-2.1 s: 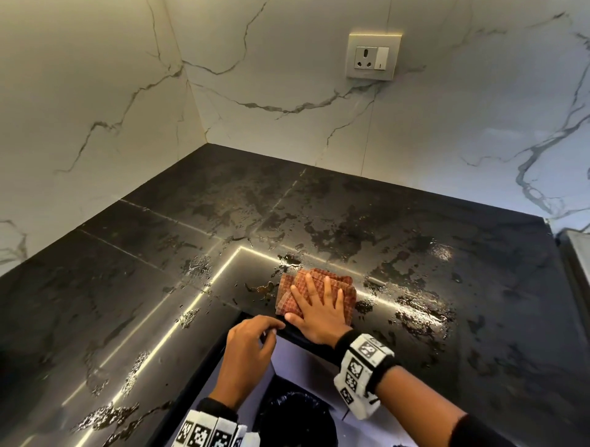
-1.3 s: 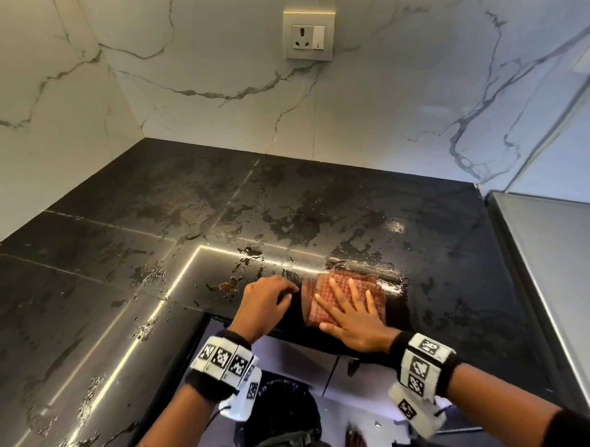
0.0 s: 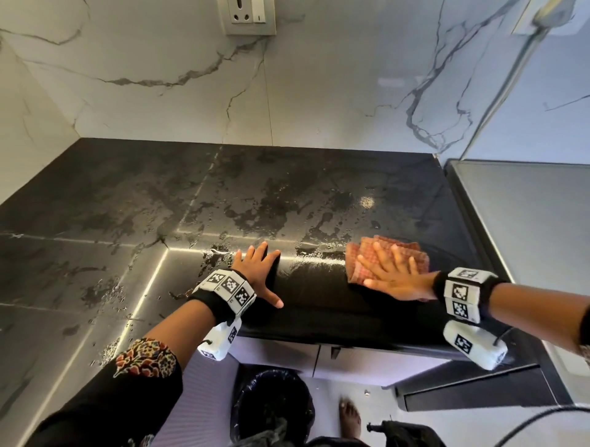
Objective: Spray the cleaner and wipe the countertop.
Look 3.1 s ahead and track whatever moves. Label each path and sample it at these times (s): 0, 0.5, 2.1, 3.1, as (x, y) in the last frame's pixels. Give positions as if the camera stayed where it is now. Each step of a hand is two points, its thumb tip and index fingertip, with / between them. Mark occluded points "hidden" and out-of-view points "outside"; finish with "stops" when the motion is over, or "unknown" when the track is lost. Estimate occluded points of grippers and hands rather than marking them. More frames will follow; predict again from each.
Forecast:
red checkered cloth: (387, 262) (463, 282) (442, 228) (408, 185)
left hand: (280, 306)/(276, 249) (280, 306)/(277, 249) (274, 267)/(274, 229) (275, 267)/(274, 228)
right hand: (364, 283)/(361, 257) (436, 301)/(434, 272) (425, 249)/(419, 229) (392, 204)/(389, 193)

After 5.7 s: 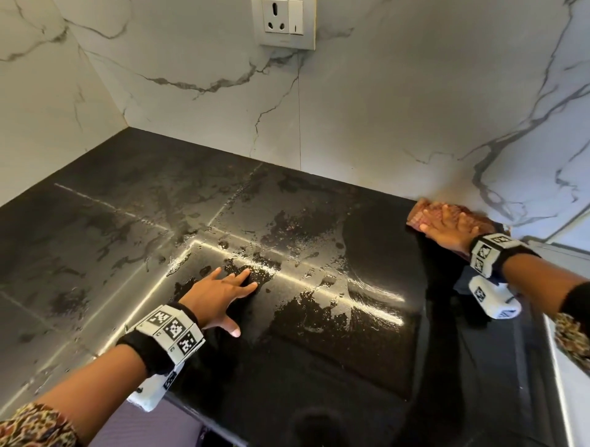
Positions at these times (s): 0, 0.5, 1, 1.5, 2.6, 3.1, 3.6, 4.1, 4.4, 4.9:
red checkered cloth: (448, 219) (331, 236) (369, 226) (375, 324) (323, 308) (263, 409) (207, 342) (252, 341) (177, 327) (207, 319)
left hand: (243, 329)/(260, 276) (242, 330)/(259, 277) (241, 330)/(259, 277) (240, 330)/(254, 276) (123, 381)/(126, 325) (118, 371)/(124, 321) (118, 368)/(127, 322) (114, 365)/(126, 322) (114, 362)/(128, 323) (102, 350)/(117, 299)
right hand: (410, 224)/(421, 218) (313, 253)/(308, 233) (347, 243)/(347, 223) (364, 363)/(344, 324) (300, 338)/(298, 305) outside/(237, 412) (176, 381)/(183, 340) (224, 375)/(230, 335) (147, 370)/(154, 329) (174, 359)/(189, 318)

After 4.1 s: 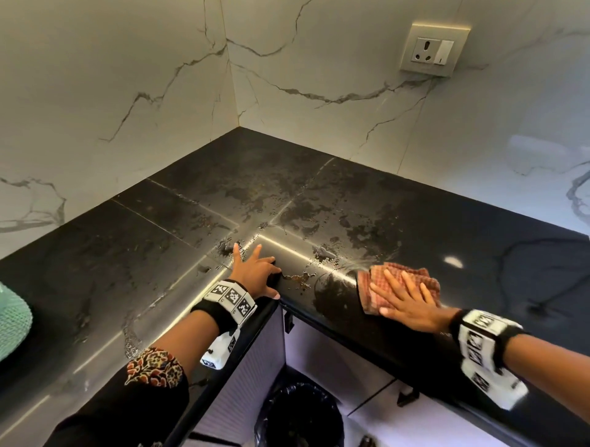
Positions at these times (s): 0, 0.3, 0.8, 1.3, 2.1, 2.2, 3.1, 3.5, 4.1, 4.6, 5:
red checkered cloth: (398, 289) (331, 274) (362, 268) (341, 294) (349, 290) (385, 287) (383, 265) (379, 210) (388, 243) (365, 190) (322, 228)
left hand: (280, 296)/(280, 268) (279, 294)/(281, 269) (266, 285)/(269, 251) (263, 284)/(270, 251) (268, 278)/(266, 242) (272, 267)/(267, 236) (272, 266)/(266, 238) (272, 266)/(269, 234) (270, 234)/(268, 215) (266, 236)/(260, 212) (263, 221)/(259, 204)
right hand: (377, 312)/(372, 286) (312, 301)/(306, 275) (345, 291)/(336, 270) (332, 326)/(312, 303) (341, 316)/(320, 297) (381, 315)/(358, 295) (378, 285)/(360, 270) (360, 222)/(360, 208) (385, 265)/(366, 250) (348, 201)/(349, 189) (316, 246)/(302, 233)

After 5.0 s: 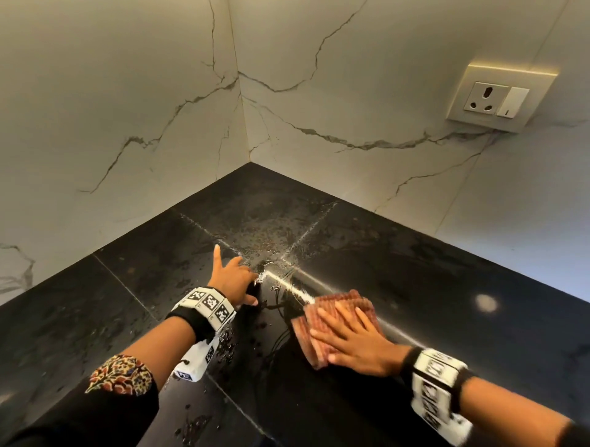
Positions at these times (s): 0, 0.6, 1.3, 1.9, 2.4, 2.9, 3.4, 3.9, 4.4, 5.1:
red checkered cloth: (335, 326) (409, 251) (470, 308) (467, 262) (344, 214) (368, 269) (340, 228) (309, 299) (321, 243) (279, 281)
left hand: (261, 303)/(258, 275) (259, 296)/(256, 268) (260, 297)/(258, 265) (260, 296)/(258, 264) (258, 298)/(256, 263) (259, 296)/(257, 262) (259, 295)/(256, 261) (211, 268)/(209, 247) (210, 276)/(204, 254) (204, 276)/(205, 251)
right hand: (324, 358)/(308, 328) (384, 259)/(390, 244) (447, 323)/(444, 296) (438, 258)/(448, 251) (324, 221)/(328, 211) (356, 288)/(345, 271) (321, 240)/(323, 225) (298, 328)/(281, 303) (304, 263)/(303, 247) (269, 309)/(256, 293)

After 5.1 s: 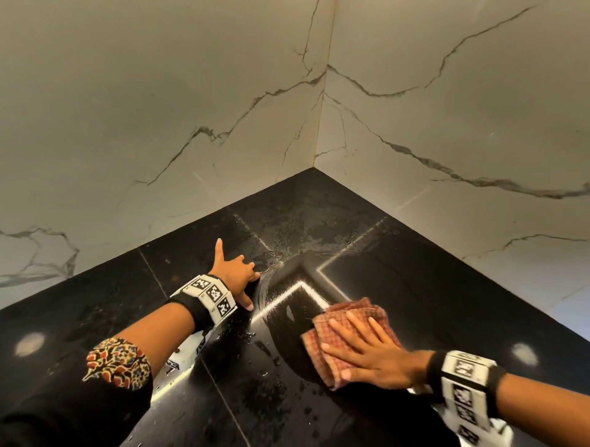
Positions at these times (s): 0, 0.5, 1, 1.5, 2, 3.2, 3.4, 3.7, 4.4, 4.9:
red checkered cloth: (350, 340) (373, 258) (313, 287) (399, 261) (327, 226) (368, 212) (348, 201) (288, 217) (342, 197) (312, 177)
left hand: (256, 305)/(259, 271) (258, 302)/(261, 267) (256, 303)/(262, 269) (258, 270)/(260, 239) (248, 273)/(249, 237) (249, 272)/(250, 237) (249, 271)/(251, 235) (249, 271)/(252, 234) (248, 275)/(252, 234) (252, 260)/(235, 255)
right hand: (337, 378)/(318, 346) (351, 268)/(350, 253) (298, 308)/(287, 287) (378, 274)/(375, 256) (308, 236)/(308, 222) (353, 218)/(366, 205) (332, 209)/(344, 196) (276, 228)/(283, 208) (332, 203)/(338, 190) (299, 179)/(308, 170)

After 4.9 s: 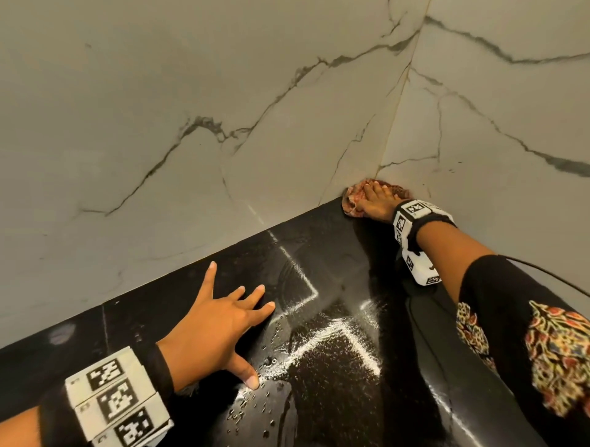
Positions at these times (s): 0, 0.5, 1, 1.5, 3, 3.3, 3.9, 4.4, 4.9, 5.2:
red checkered cloth: (373, 197) (330, 220) (285, 241) (367, 230) outside outside outside hidden hidden hidden
left hand: (273, 358)/(250, 323) (265, 381)/(280, 293) (260, 378)/(275, 294) (260, 380)/(271, 295) outside outside outside outside outside outside
right hand: (354, 200)/(367, 187) (305, 222)/(325, 211) (270, 257)/(270, 234) (347, 237)/(352, 219) outside outside outside unknown

